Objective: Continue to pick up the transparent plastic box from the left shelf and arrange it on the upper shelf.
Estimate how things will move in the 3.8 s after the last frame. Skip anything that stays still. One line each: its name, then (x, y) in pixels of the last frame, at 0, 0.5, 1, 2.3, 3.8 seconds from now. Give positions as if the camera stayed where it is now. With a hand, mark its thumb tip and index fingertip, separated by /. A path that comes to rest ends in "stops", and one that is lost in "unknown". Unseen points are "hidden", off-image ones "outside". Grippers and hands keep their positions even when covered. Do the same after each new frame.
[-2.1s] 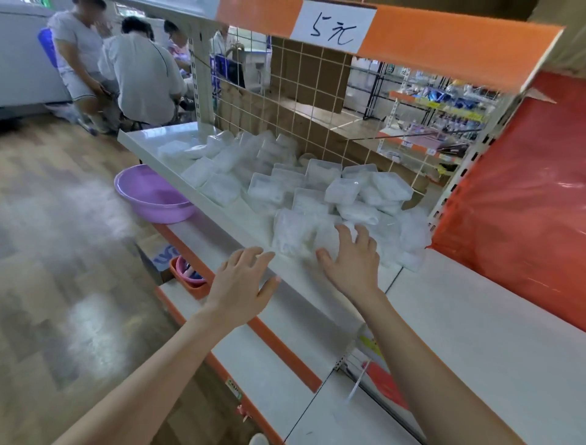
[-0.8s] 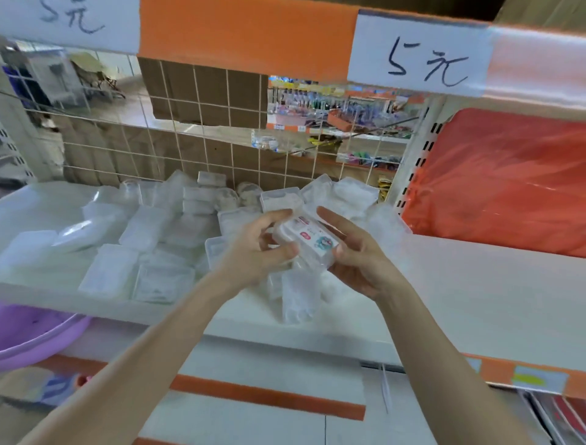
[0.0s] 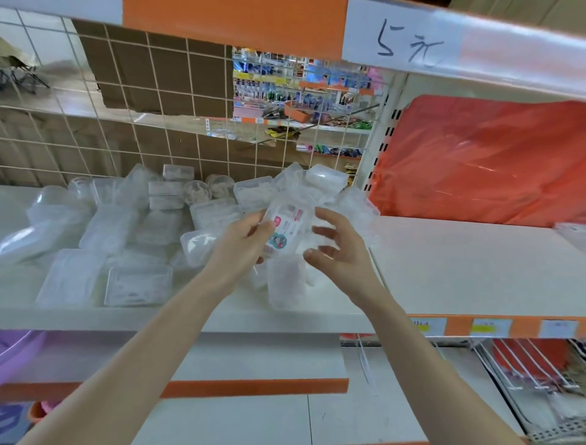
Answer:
small clear plastic box with label: (286, 227) (367, 270) (366, 279) hidden (428, 276)
small clear plastic box with label: (287, 280) (290, 278) (292, 277) (339, 272) (377, 285)
left hand: (270, 218)/(283, 220) (357, 252)/(360, 249) (303, 267)/(289, 235) (356, 301)/(326, 241) (393, 293)/(378, 263)
right hand: (299, 250)/(312, 210) (360, 293)/(354, 244) (366, 289)/(364, 264) (349, 263)/(346, 252) (423, 291)/(420, 262)

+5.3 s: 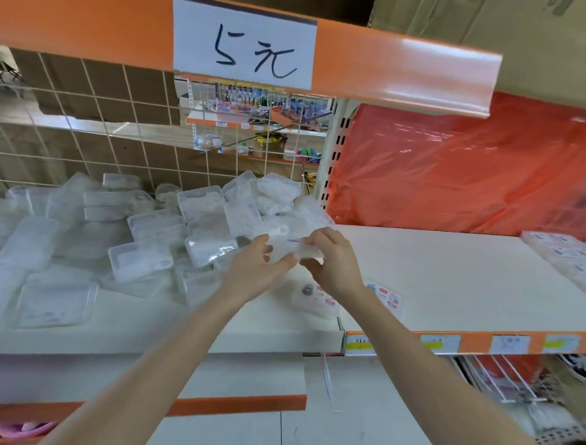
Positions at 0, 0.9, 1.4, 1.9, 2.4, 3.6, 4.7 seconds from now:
small clear plastic box with label: (385, 297) (385, 297) (385, 297) (391, 299) (393, 299) (482, 263) (520, 267)
small clear plastic box with label: (293, 249) (275, 240) (324, 272) (414, 280) (441, 297) (511, 265) (519, 242)
left hand: (304, 253)/(276, 238) (270, 265)/(258, 217) (313, 290)/(310, 244) (394, 308)/(381, 269) (390, 306)/(390, 274) (482, 271)/(471, 247) (519, 277)/(505, 260)
right hand: (300, 261)/(304, 244) (287, 248)/(287, 245) (321, 298)/(330, 247) (414, 304)/(417, 266) (450, 313)/(440, 287) (516, 276)/(513, 254) (526, 250)/(513, 237)

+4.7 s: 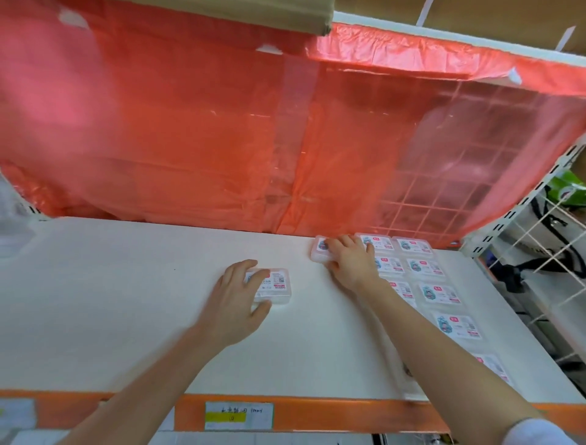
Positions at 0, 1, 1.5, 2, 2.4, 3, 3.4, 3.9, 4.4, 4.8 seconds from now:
small clear plastic box with label: (269, 284) (268, 283) (267, 283) (267, 284) (267, 283) (275, 279) (292, 247) (293, 241) (298, 237) (297, 237)
left hand: (266, 299)/(265, 273) (266, 294)/(266, 274) (266, 294)/(265, 275) (266, 294)/(264, 275) (266, 294)/(264, 276) (273, 289)/(274, 274) (290, 252)/(296, 231) (301, 275)/(293, 263) (314, 264)/(304, 237) (308, 261)/(305, 235)
right hand: (332, 258)/(326, 240) (348, 265)/(333, 250) (344, 259)/(334, 242) (344, 260)/(335, 242) (344, 261)/(336, 244) (342, 259)/(335, 241) (340, 268)/(333, 248) (343, 264)/(336, 250) (342, 261)/(336, 244) (343, 260)/(334, 244)

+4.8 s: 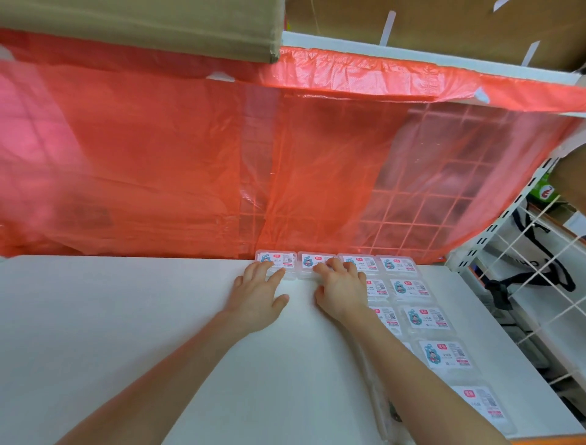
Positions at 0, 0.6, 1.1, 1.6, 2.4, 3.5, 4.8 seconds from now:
left hand: (287, 290)/(283, 261) (84, 319)/(83, 314) outside outside outside outside outside
right hand: (324, 286)/(315, 267) (136, 302)/(139, 285) outside outside outside outside (39, 357)/(54, 318)

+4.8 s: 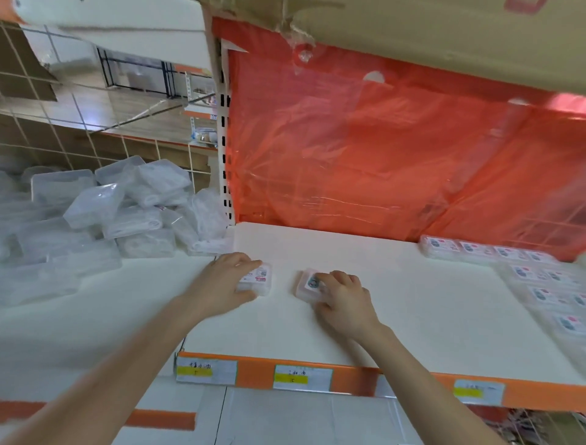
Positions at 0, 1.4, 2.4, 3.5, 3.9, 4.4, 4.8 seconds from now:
small clear plastic box with label: (313, 285) (485, 276) (481, 271) (482, 271) (482, 271) stops
small clear plastic box with label: (254, 278) (427, 289) (419, 289) (418, 270) (418, 269) (424, 267) (436, 267)
left hand: (259, 289)/(262, 255) (454, 303)/(445, 284) (450, 302)/(444, 282) (431, 289)/(444, 269) (445, 313)/(440, 284) (472, 300)/(442, 285) (496, 294)/(460, 258)
right hand: (321, 296)/(315, 269) (500, 286)/(484, 260) (506, 286)/(483, 272) (506, 284)/(481, 270) (508, 284)/(480, 271) (509, 285)/(479, 272) (502, 287)/(479, 272)

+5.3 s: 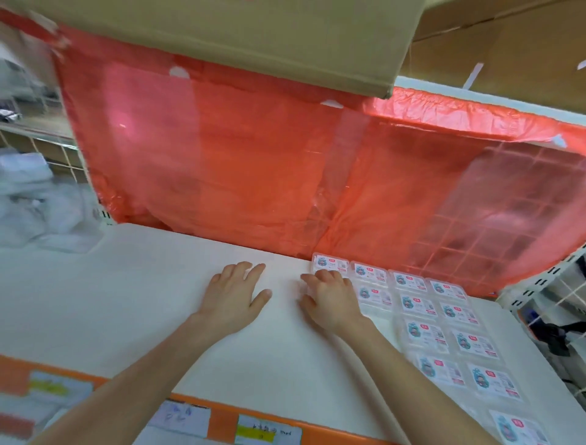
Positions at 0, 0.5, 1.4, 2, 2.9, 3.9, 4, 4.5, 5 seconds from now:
small clear plastic box with label: hidden hidden (59, 219) outside outside hidden hidden hidden outside
small clear plastic box with label: hidden hidden hidden hidden outside outside outside outside (28, 276)
left hand: (268, 290)/(265, 257) (62, 297)/(53, 300) outside outside outside outside outside outside outside
right hand: (304, 290)/(301, 269) (115, 288)/(119, 274) (63, 223)/(74, 218) (38, 250)/(2, 227) outside/(7, 233) outside outside outside (12, 294)/(40, 262)

